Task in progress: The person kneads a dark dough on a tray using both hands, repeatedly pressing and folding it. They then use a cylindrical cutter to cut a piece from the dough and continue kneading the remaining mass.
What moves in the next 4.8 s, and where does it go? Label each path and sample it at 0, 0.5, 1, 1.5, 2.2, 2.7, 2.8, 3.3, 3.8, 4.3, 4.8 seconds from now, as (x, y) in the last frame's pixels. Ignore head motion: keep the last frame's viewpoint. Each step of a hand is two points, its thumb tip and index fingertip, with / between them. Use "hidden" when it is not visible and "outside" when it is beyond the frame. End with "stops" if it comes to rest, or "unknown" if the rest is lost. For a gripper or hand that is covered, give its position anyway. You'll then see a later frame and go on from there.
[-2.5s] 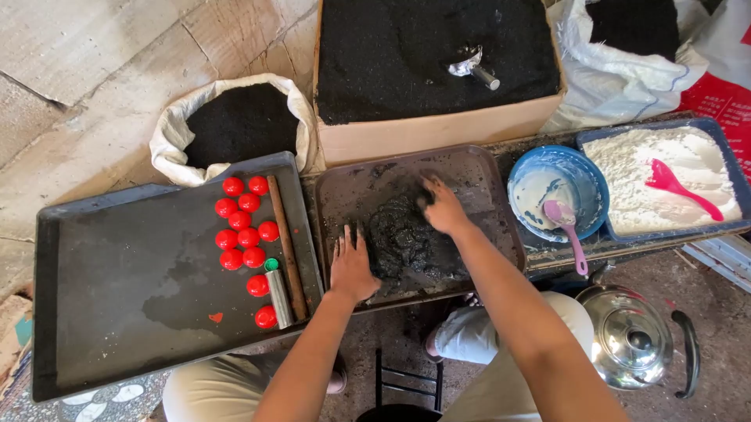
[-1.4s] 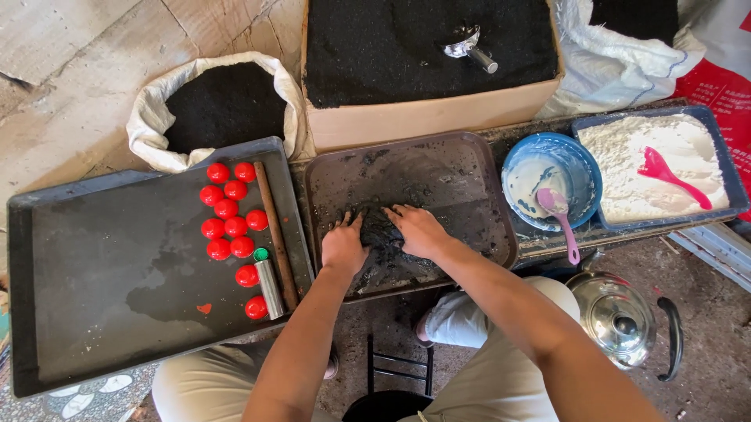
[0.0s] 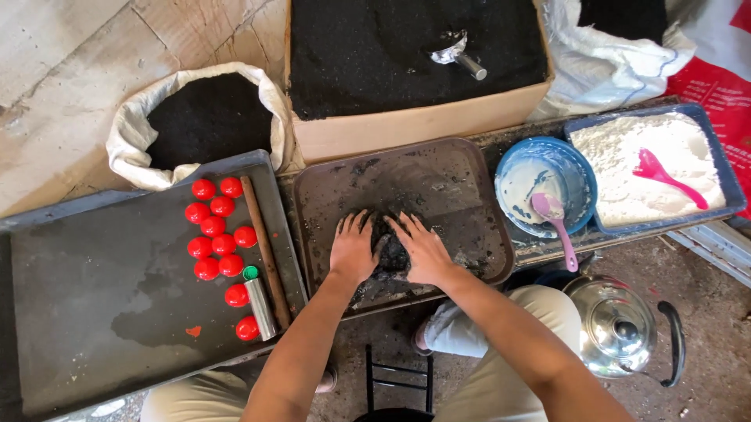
dark dough lump: (388, 246) (386, 239) (386, 235) (399, 238) (378, 244) (381, 236) (383, 236) (377, 237) (365, 245) stops
left hand: (378, 246)/(370, 219) (374, 231)/(374, 220) (370, 220)/(364, 204) (387, 260)/(372, 210) (357, 235)/(336, 218) (369, 211)/(376, 213) (373, 209)/(379, 208) (345, 207)/(356, 201) (339, 227)/(355, 221) (349, 225)/(361, 233) (350, 232)/(357, 234)
right hand: (407, 267)/(389, 218) (400, 259)/(394, 237) (393, 249)/(399, 229) (421, 239)/(423, 210) (389, 236)/(411, 202) (367, 260)/(385, 200) (374, 251)/(388, 199) (381, 265)/(376, 215) (376, 263)/(358, 229) (368, 262)/(364, 233) (363, 250)/(376, 232)

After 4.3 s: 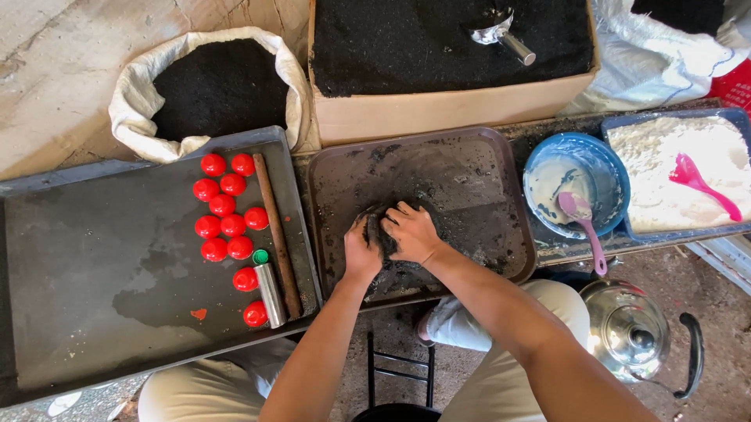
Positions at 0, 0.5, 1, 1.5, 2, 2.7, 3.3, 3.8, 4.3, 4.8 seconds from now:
dark dough lump: (384, 231) (389, 231) (398, 238) (407, 232) (402, 231) (395, 241) (372, 235) (383, 226) (434, 237) (434, 260)
left hand: (374, 215)/(386, 224) (371, 221)/(378, 223) (373, 216)/(386, 217) (389, 222)/(382, 208) (394, 219)/(388, 200) (382, 233)/(371, 200) (351, 217)/(365, 208) (365, 218)/(367, 203) (417, 218)/(411, 207) (427, 271)/(424, 235)
right hand: (385, 253)/(383, 223) (384, 241)/(397, 223) (411, 244)/(404, 213) (416, 206)/(412, 196) (403, 245)/(403, 215) (422, 274)/(390, 212) (386, 260)/(368, 214) (381, 241)/(386, 208) (454, 240)/(462, 215) (439, 281)/(445, 222)

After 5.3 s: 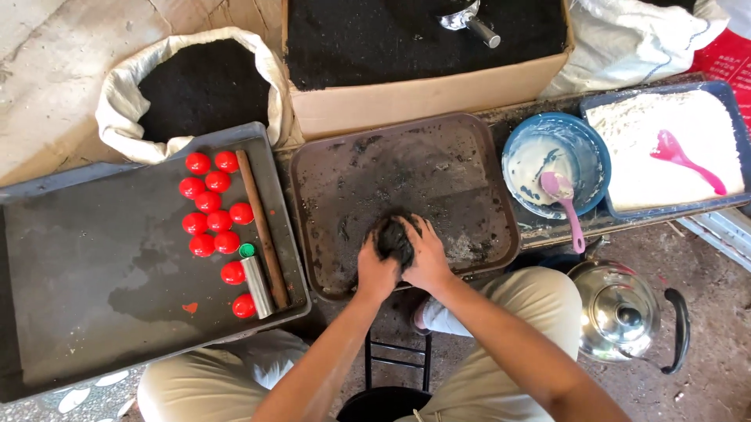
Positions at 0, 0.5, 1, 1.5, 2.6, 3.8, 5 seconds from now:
dark dough lump: (394, 240) (422, 225) (415, 226) (407, 240) (376, 236) (405, 194) (407, 228)
left hand: (398, 254)/(391, 228) (404, 200)/(413, 196) (408, 220)/(394, 198) (400, 236)/(398, 215) (349, 233)/(362, 223) (392, 192)/(388, 171) (390, 221)/(381, 213)
right hand: (391, 253)/(393, 216) (419, 227)/(427, 207) (427, 210)/(423, 195) (446, 255)/(415, 207) (373, 271)/(396, 217) (408, 182)/(419, 169) (428, 216)/(426, 207)

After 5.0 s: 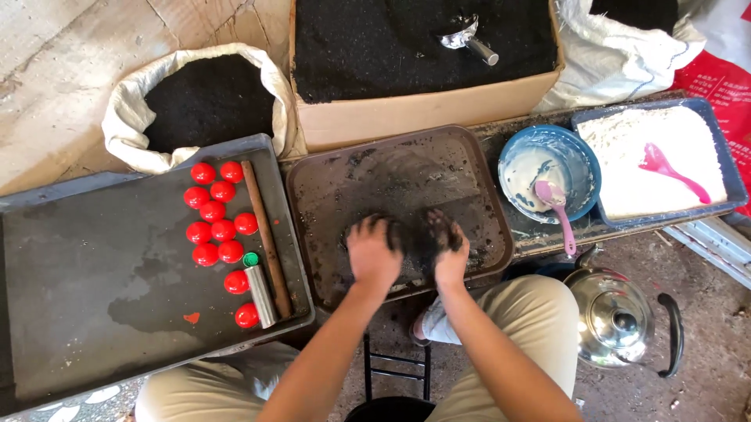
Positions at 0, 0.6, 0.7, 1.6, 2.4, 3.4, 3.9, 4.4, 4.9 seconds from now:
dark dough lump: (413, 237) (410, 232) (424, 226) (390, 222) (364, 222) (393, 235) (367, 239) (373, 236) (395, 249)
left hand: (396, 230)/(388, 222) (409, 226)/(406, 208) (428, 215)/(421, 205) (376, 238)/(374, 219) (357, 233)/(338, 214) (379, 256)/(363, 229) (354, 256)/(341, 233) (354, 254)/(339, 233) (379, 251)/(358, 229)
right hand: (434, 225)/(431, 216) (409, 233)/(414, 208) (421, 224)/(424, 208) (383, 248)/(391, 203) (374, 225)/(370, 208) (390, 233)/(394, 206) (364, 243)/(370, 224) (366, 228)/(377, 225) (403, 237)/(413, 213)

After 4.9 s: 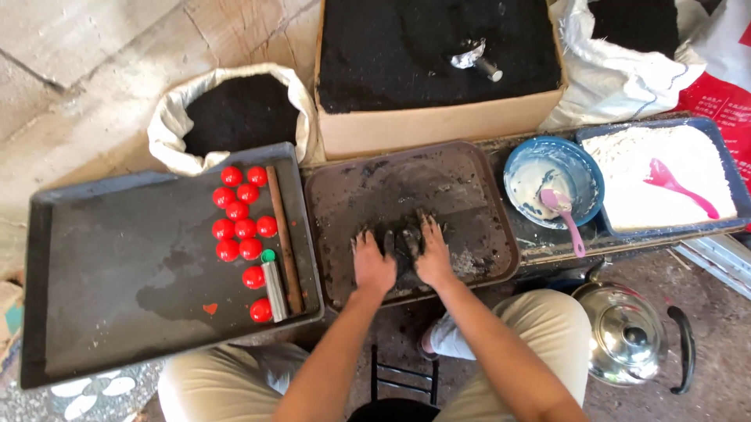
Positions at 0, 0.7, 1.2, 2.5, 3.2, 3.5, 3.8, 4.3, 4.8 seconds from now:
dark dough lump: (401, 250) (401, 244) (395, 244) (405, 224) (373, 235) (367, 234) (371, 248) (374, 243) (372, 228)
left hand: (386, 253)/(368, 232) (398, 280)/(369, 238) (394, 285)/(376, 245) (400, 215)/(396, 212) (369, 236)/(362, 222) (372, 252)/(357, 236) (372, 282)/(357, 247) stops
right hand: (409, 236)/(419, 215) (408, 234)/(421, 205) (391, 243)/(401, 216) (405, 218)/(407, 195) (377, 237)/(369, 216) (372, 233)/(363, 211) (369, 253)/(366, 224) (377, 242)/(377, 232) (369, 228)/(374, 220)

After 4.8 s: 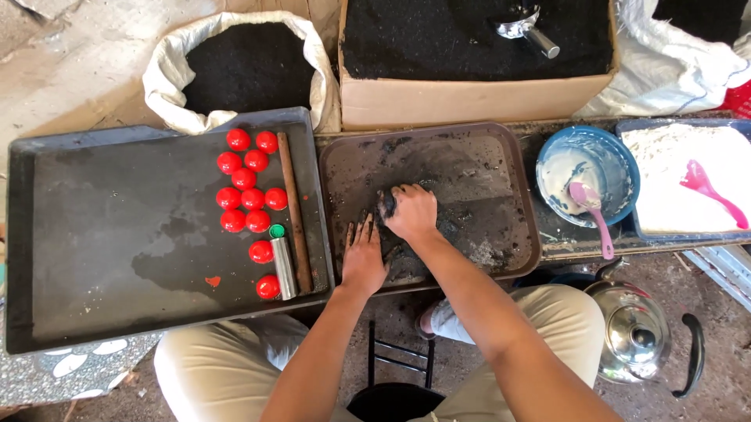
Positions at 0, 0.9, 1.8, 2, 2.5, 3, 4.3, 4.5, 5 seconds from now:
dark dough lump: (392, 207) (386, 216) (431, 227) (430, 227) (419, 222) (405, 231) (427, 231) (426, 228) (417, 232)
left hand: (392, 263)/(376, 228) (382, 268)/(368, 224) (415, 220)/(396, 205) (421, 238)/(404, 214) (412, 232)/(400, 205) (380, 255)/(350, 233) (442, 280)/(420, 210) (407, 283)/(411, 219) (401, 257)/(403, 213)
right hand: (389, 207)/(394, 199) (378, 212)/(387, 208) (455, 220)/(455, 203) (437, 221)/(450, 201) (422, 217)/(426, 199) (405, 228)/(411, 203) (428, 198)/(422, 187) (429, 246)/(433, 192) (449, 257)/(425, 203)

